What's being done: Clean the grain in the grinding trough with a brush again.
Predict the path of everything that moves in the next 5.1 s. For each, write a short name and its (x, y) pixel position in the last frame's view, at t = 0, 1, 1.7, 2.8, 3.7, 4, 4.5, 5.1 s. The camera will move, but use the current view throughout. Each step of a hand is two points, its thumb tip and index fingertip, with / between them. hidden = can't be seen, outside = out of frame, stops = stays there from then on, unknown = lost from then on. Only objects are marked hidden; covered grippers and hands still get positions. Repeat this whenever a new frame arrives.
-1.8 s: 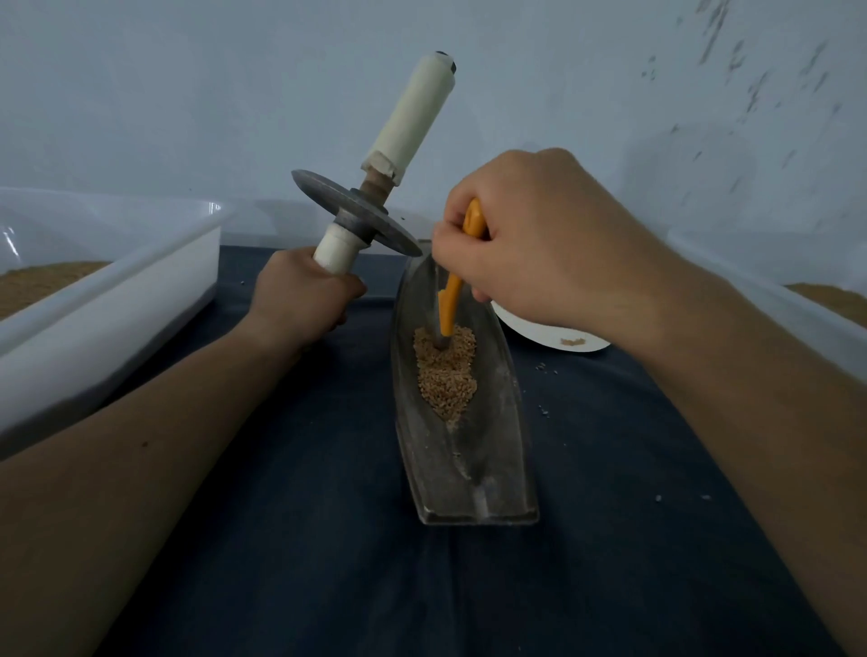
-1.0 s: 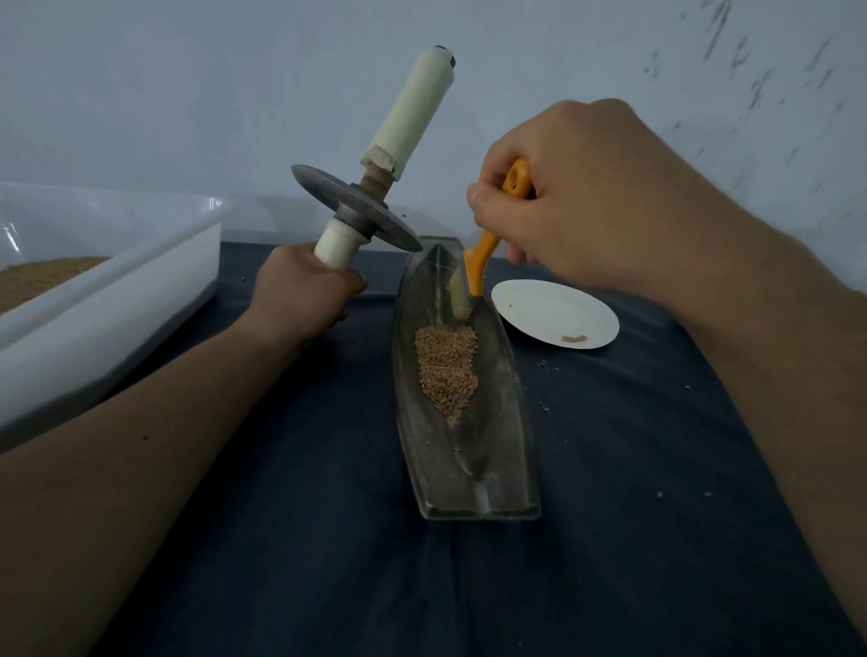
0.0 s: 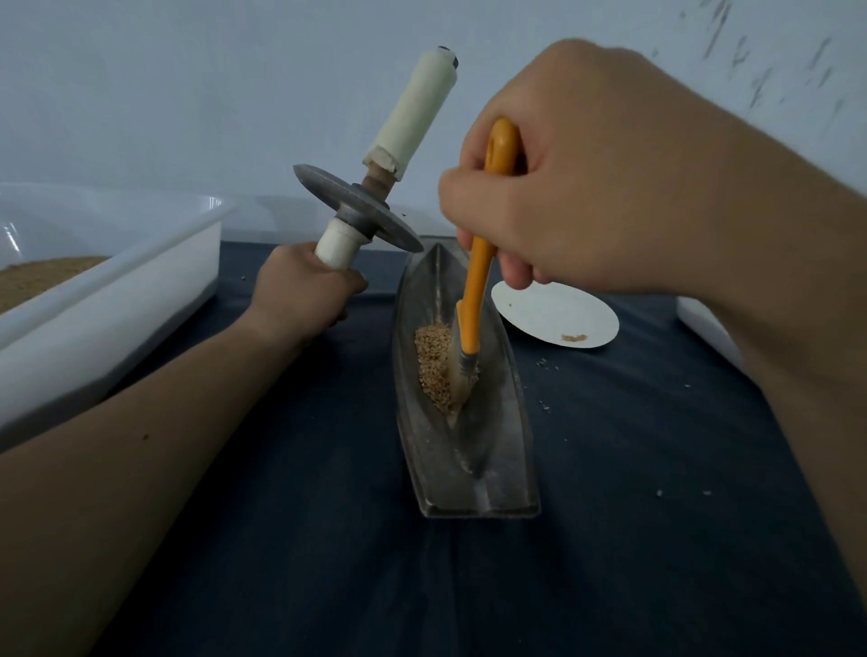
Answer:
orange-handled brush: (477, 275) (460, 269) (556, 176) (584, 322) (577, 342) (578, 340) (578, 341) (569, 328)
metal grinding wheel with white handles: (359, 209) (362, 210) (362, 211) (365, 212) (369, 213) (371, 215) stops
right hand: (449, 179)/(474, 227) (432, 180)/(464, 232) (589, 86)/(568, 147) (594, 336)/(551, 306) (571, 382)/(559, 336) (579, 376)/(562, 354) (579, 374)/(559, 351) (582, 331)/(567, 322)

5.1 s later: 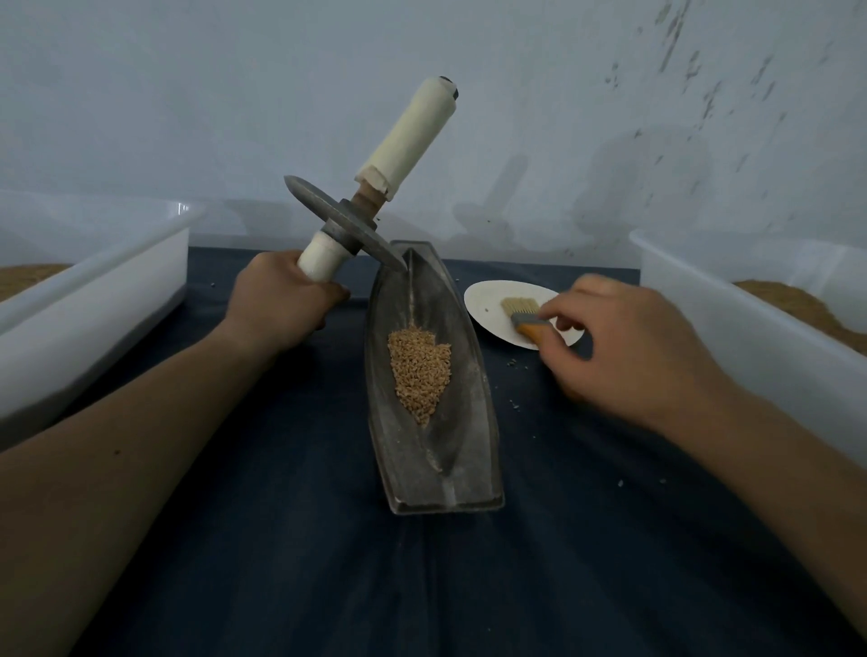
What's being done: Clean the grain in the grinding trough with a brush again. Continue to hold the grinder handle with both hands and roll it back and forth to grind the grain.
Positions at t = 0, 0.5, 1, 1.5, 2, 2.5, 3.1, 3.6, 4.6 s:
orange-handled brush: (534, 329) (561, 362) stops
metal grinding wheel with white handles: (348, 224) (345, 228) (428, 258) (437, 313) (444, 329) (426, 284) (428, 293) (432, 337) (448, 329)
left hand: (345, 286)/(326, 284) (333, 285)/(317, 279) (353, 262)/(344, 257) (341, 308)/(340, 298) (354, 348)/(355, 330) (360, 284)/(362, 274) (360, 301)/(358, 289) (345, 378)/(336, 345) (351, 313)/(354, 304)
right hand: (547, 331)/(534, 323) (541, 316)/(599, 348) (542, 318)/(536, 238) (526, 357)/(499, 310) (515, 366)/(519, 343) (477, 299)/(487, 298) (481, 310)/(495, 306) (516, 340)/(519, 321) (511, 361)/(517, 348)

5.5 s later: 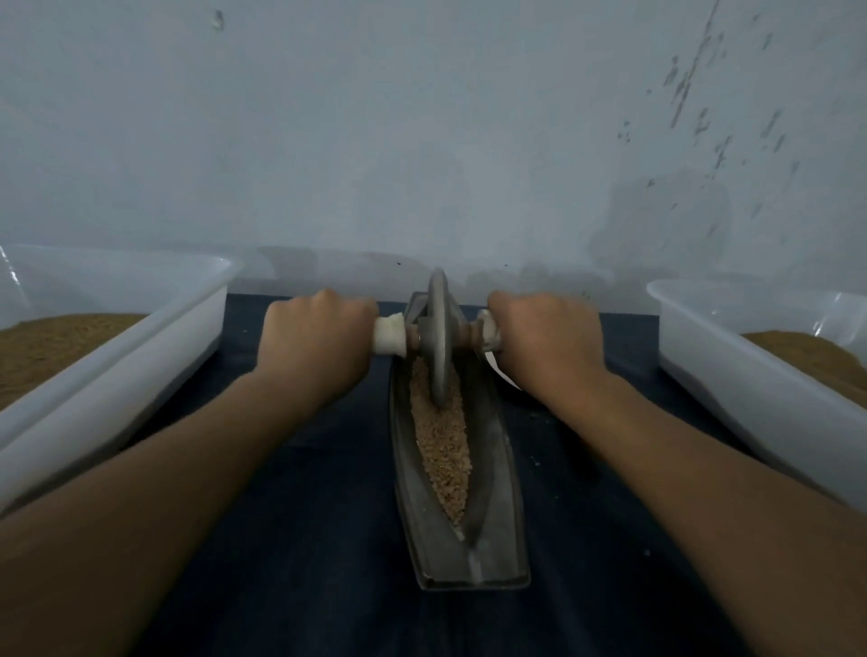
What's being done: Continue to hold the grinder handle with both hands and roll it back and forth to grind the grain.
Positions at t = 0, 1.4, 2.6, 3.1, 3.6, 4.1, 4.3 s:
metal grinding wheel with white handles: (438, 336) (449, 368) (444, 364) (447, 331) (441, 325) (447, 374) (431, 317)
left hand: (359, 336)/(358, 330) (356, 369)/(359, 356) (364, 366)/(362, 356) (380, 320)/(380, 310) (384, 327)/(380, 317) (361, 383)/(364, 369) (379, 321)/(375, 312)
right hand: (501, 323)/(505, 325) (519, 391)/(529, 379) (510, 380)/(514, 367) (493, 335)/(495, 325) (489, 326)/(490, 317) (526, 389)/(527, 374) (496, 307)/(487, 299)

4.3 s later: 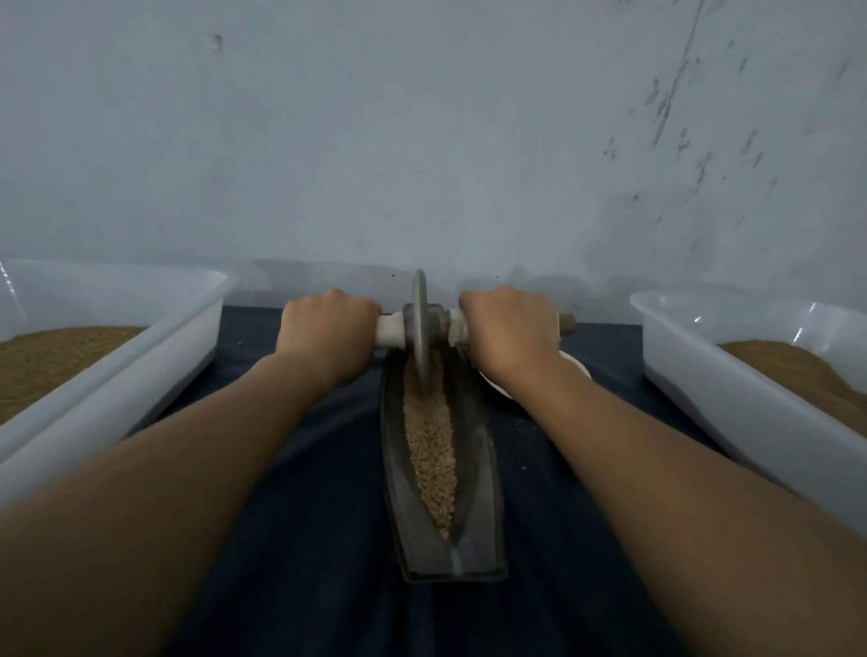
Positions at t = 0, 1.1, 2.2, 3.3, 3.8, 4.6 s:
metal grinding wheel with white handles: (421, 329) (437, 360) (452, 415) (441, 365) (432, 337) (423, 369)
left hand: (370, 333)/(367, 325) (354, 367)/(357, 355) (339, 424)/(349, 389) (373, 350)/(379, 342) (378, 340)/(381, 327) (360, 367)/(357, 360)
right hand: (484, 319)/(476, 311) (493, 366)/(499, 353) (538, 433)/(544, 410) (491, 369)/(492, 358) (481, 345)/(478, 335) (492, 357)/(482, 350)

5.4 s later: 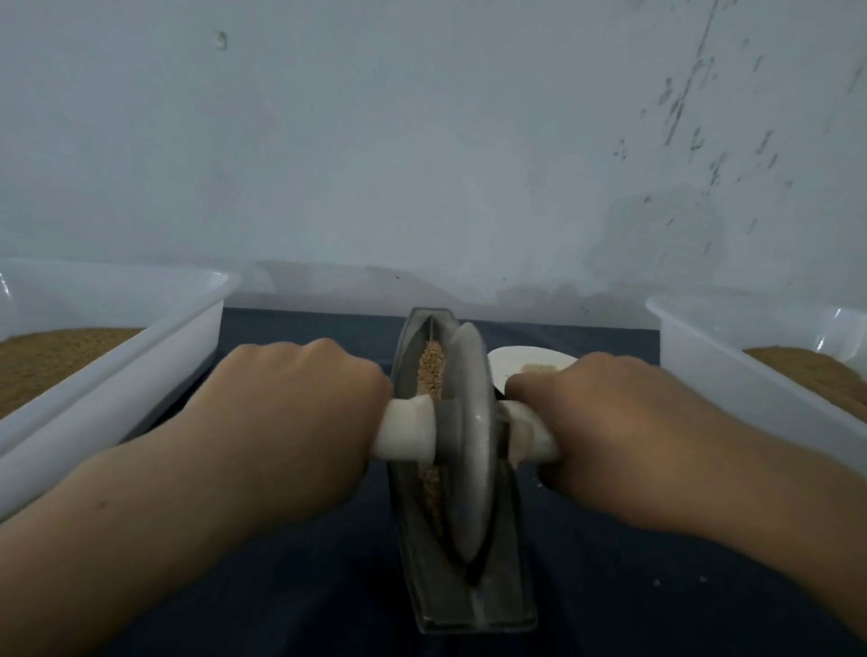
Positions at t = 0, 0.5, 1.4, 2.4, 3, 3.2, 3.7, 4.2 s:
metal grinding wheel with white handles: (467, 435) (444, 413) (448, 380) (456, 422) (452, 409) (458, 405) (470, 438) (445, 402)
left hand: (341, 453)/(338, 427) (345, 442)/(342, 415) (356, 395)/(362, 378) (351, 426)/(360, 395) (354, 415)/(359, 393) (340, 423)/(354, 389) (325, 448)/(354, 399) (360, 400)/(363, 380)
right hand: (553, 463)/(547, 420) (534, 419)/(525, 395) (525, 396)/(520, 379) (545, 432)/(535, 406) (528, 410)/(518, 395) (542, 429)/(537, 405) (563, 462)/(562, 418) (531, 402)/(524, 386)

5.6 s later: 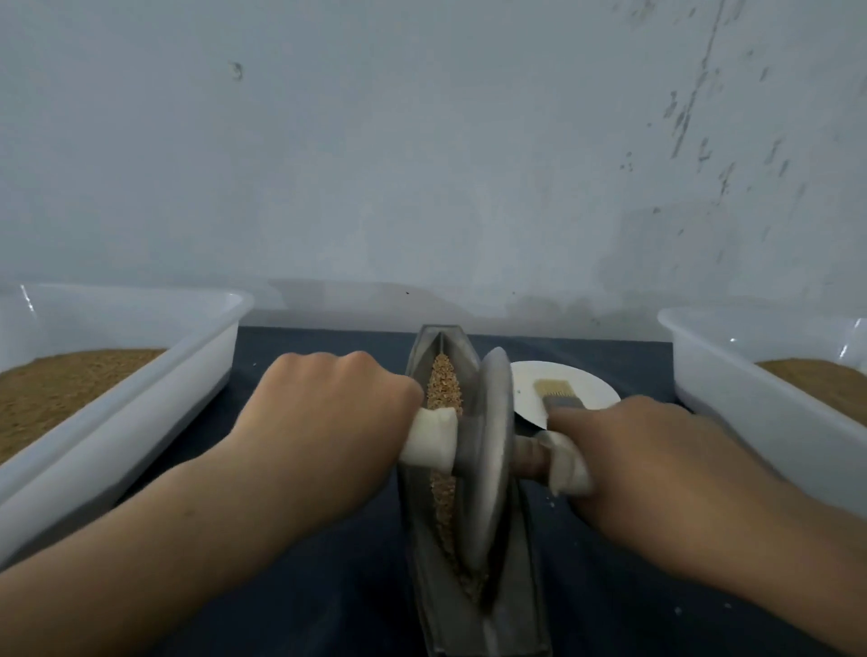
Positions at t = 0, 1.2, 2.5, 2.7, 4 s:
metal grinding wheel with white handles: (486, 452) (490, 455) (449, 404) (452, 359) (446, 379)
left hand: (344, 453)/(365, 419) (342, 442)/(368, 411) (366, 411)/(370, 397) (395, 349)/(393, 338) (372, 376)/(375, 373)
right hand: (581, 487)/(582, 451) (580, 485)/(587, 456) (539, 410)/(533, 399) (526, 368)/(514, 365) (507, 379)/(513, 378)

